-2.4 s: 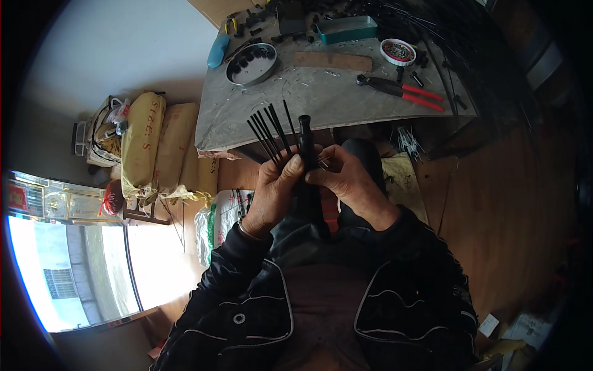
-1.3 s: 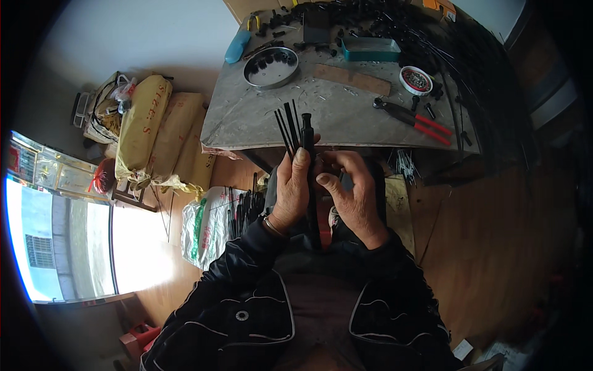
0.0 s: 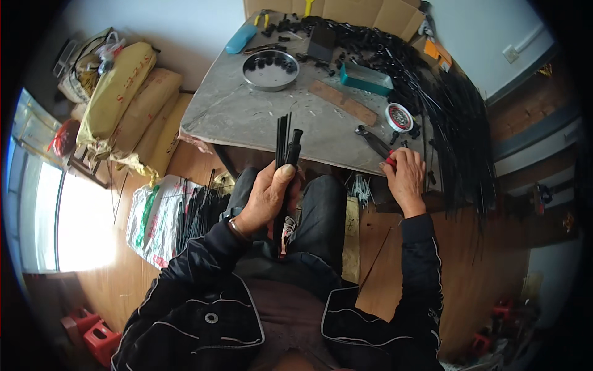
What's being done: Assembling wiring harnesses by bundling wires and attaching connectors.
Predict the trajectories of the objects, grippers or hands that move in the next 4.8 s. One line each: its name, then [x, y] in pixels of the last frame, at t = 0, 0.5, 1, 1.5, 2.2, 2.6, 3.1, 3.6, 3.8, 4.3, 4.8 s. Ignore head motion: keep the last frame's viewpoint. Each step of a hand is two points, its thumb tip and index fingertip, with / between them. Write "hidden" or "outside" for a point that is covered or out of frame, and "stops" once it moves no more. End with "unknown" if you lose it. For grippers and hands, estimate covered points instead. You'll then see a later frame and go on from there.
bundle of black umbrella ribs with plastic runner: [285, 176] [283, 170] [290, 175] [291, 177] [283, 182] [282, 186] [290, 187] [292, 187] [298, 187] [299, 179] [298, 175]
red-handled end-cutting pliers: [384, 151] [353, 194] [345, 199] [335, 225] [328, 233] [330, 240] [333, 239] [328, 244] [344, 239] [347, 229] [348, 221]
left hand: [290, 164]/[299, 176] [287, 154]/[299, 172] [294, 157]/[304, 175] [295, 165]/[303, 182] [281, 171]/[300, 188] [277, 175]/[299, 192] [289, 177]/[306, 197] [288, 176]/[308, 195] [296, 176]/[313, 196] [294, 158]/[314, 188] [297, 157]/[314, 187]
right hand: [388, 163]/[397, 160] [353, 207]/[365, 203] [359, 198]/[363, 196] [345, 231]/[338, 231] [326, 259]/[321, 243] [339, 267]/[329, 261] [336, 246]/[320, 250] [327, 251]/[330, 268] [341, 247]/[349, 261] [344, 245]/[354, 249] [347, 236]/[356, 240]

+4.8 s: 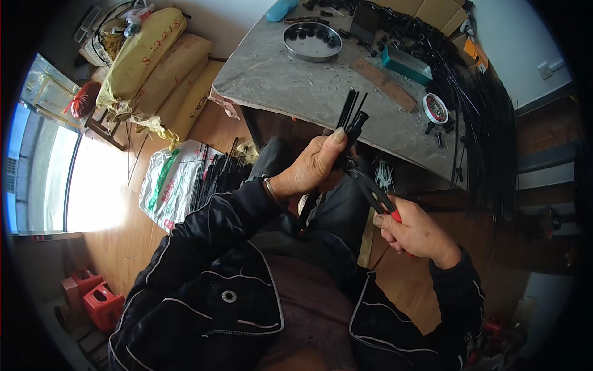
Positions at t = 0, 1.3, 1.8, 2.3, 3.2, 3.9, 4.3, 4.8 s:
bundle of black umbrella ribs with plastic runner: [337, 148] [333, 146] [333, 150] [328, 149] [334, 158] [326, 151] [329, 161] [329, 157]
red-handled end-cutting pliers: [384, 203] [392, 176] [388, 185] [386, 186] [370, 215] [371, 200] [378, 206] [376, 202]
left hand: [340, 130]/[351, 164] [337, 124]/[340, 162] [335, 136]/[346, 162] [350, 142]/[342, 155] [359, 154]/[355, 158] [357, 167]/[349, 153] [359, 188]/[353, 160] [356, 190]/[350, 160]
right hand: [377, 219]/[384, 224] [410, 177]/[417, 172] [385, 189]/[397, 185] [395, 200]/[403, 189] [365, 243]/[360, 231] [368, 211]/[368, 193] [369, 228]/[366, 208] [373, 225]/[369, 210]

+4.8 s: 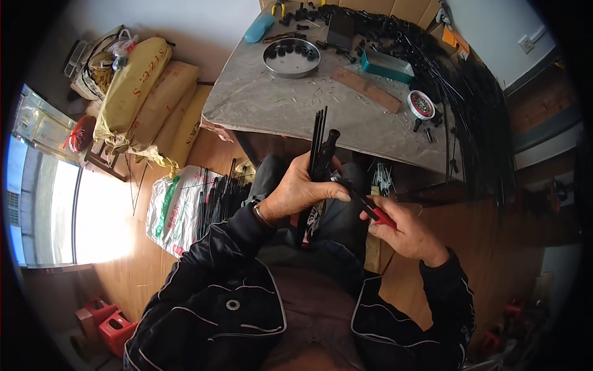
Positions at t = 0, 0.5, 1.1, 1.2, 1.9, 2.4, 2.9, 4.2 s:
bundle of black umbrella ribs with plastic runner: [318, 171] [318, 174] [321, 169] [321, 169] [320, 169] [324, 157] [325, 145] [284, 161]
red-handled end-cutting pliers: [371, 208] [371, 217] [356, 228] [358, 229] [351, 229] [417, 133] [419, 96] [328, 130]
left hand: [347, 199]/[339, 171] [345, 191]/[341, 183] [318, 145]/[345, 179] [318, 146]/[346, 182] [320, 146]/[342, 181] [324, 133]/[343, 159] [325, 122]/[341, 150] [277, 147]/[298, 152]
right hand: [369, 230]/[364, 216] [374, 232]/[371, 214] [358, 235]/[338, 230] [358, 238]/[341, 239] [345, 234]/[343, 256] [416, 140]/[423, 135] [419, 101]/[425, 100] [306, 124]/[302, 137]

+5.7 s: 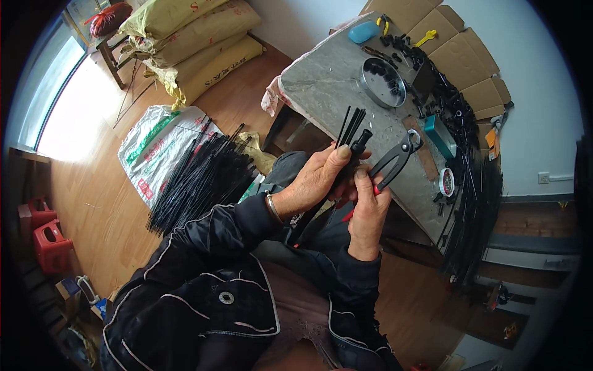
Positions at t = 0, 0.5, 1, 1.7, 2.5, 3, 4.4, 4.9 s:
bundle of black umbrella ribs with plastic runner: [338, 167] [340, 170] [341, 171] [346, 176] [350, 181] [356, 184] [367, 193] [373, 180]
red-handled end-cutting pliers: [381, 178] [382, 181] [384, 181] [386, 191] [368, 247] [368, 250] [389, 256] [395, 207]
left hand: [346, 147]/[365, 159] [349, 148]/[367, 162] [349, 149]/[367, 162] [359, 160]/[367, 177] [369, 165]/[365, 195] [371, 167]/[367, 197] [386, 179]/[377, 207] [394, 172]/[386, 183]
right hand: [364, 167]/[353, 174] [365, 169]/[356, 176] [366, 170]/[357, 178] [363, 175]/[360, 177] [355, 253]/[347, 243] [360, 254]/[347, 248] [379, 263]/[371, 257] [390, 218]/[401, 212]

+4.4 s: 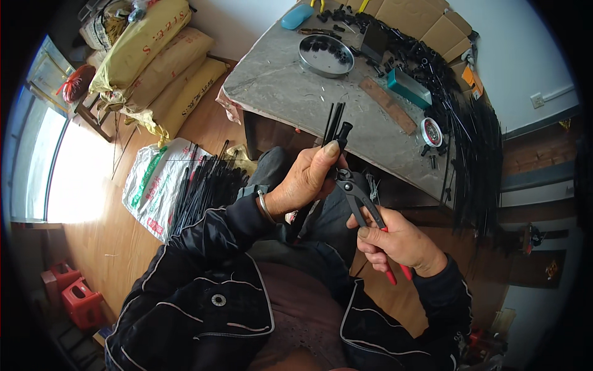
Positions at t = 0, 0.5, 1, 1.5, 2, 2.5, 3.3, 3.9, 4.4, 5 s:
bundle of black umbrella ribs with plastic runner: [324, 162] [332, 149] [245, 51] [367, 196] [355, 177] [327, 173] [350, 183] [354, 191] [358, 198] [349, 195]
red-handled end-cutting pliers: [372, 222] [371, 171] [400, 143] stops
left hand: [335, 142]/[343, 174] [349, 133]/[350, 147] [244, 1]/[251, 29] [328, 181]/[336, 204] [376, 185]/[376, 168] [338, 144]/[348, 148] [358, 160]/[363, 161] [362, 160]/[363, 160] [369, 165]/[366, 174] [372, 181]/[363, 181]
right hand: [360, 231]/[352, 227] [370, 183]/[382, 174] [370, 152]/[377, 146] [434, 203]/[424, 202] [326, 180]/[330, 180] [326, 179]/[328, 169] [371, 170]/[370, 153] [370, 176]/[381, 176] [381, 188]/[379, 182] [398, 173]/[382, 156]

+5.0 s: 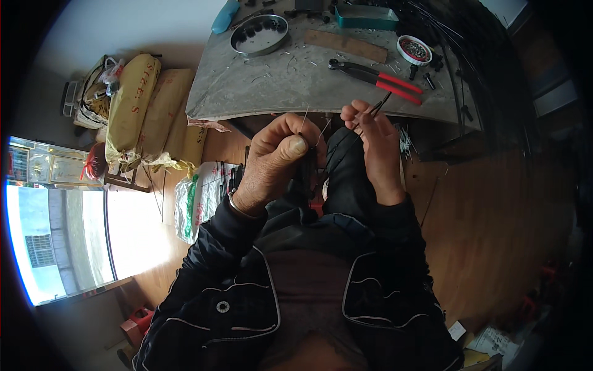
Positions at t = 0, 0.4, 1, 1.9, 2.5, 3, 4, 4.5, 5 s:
bundle of black umbrella ribs with plastic runner: [310, 162] [302, 152] [288, 153] [289, 154] [289, 155] [285, 154] [296, 168] [304, 177] [292, 162]
left hand: [298, 141]/[307, 143] [289, 122]/[294, 106] [273, 129]/[284, 120] [275, 125]/[285, 117] [274, 124]/[286, 117] [277, 123]/[277, 117] [285, 152]/[292, 146] [290, 175]/[301, 166] [282, 148]/[287, 134]
right hand: [373, 113]/[354, 102] [339, 135]/[340, 128] [302, 147]/[306, 141] [302, 147]/[307, 143] [301, 145]/[306, 143] [299, 154]/[301, 150] [314, 127]/[315, 125] [325, 124]/[324, 125] [308, 143]/[312, 141]

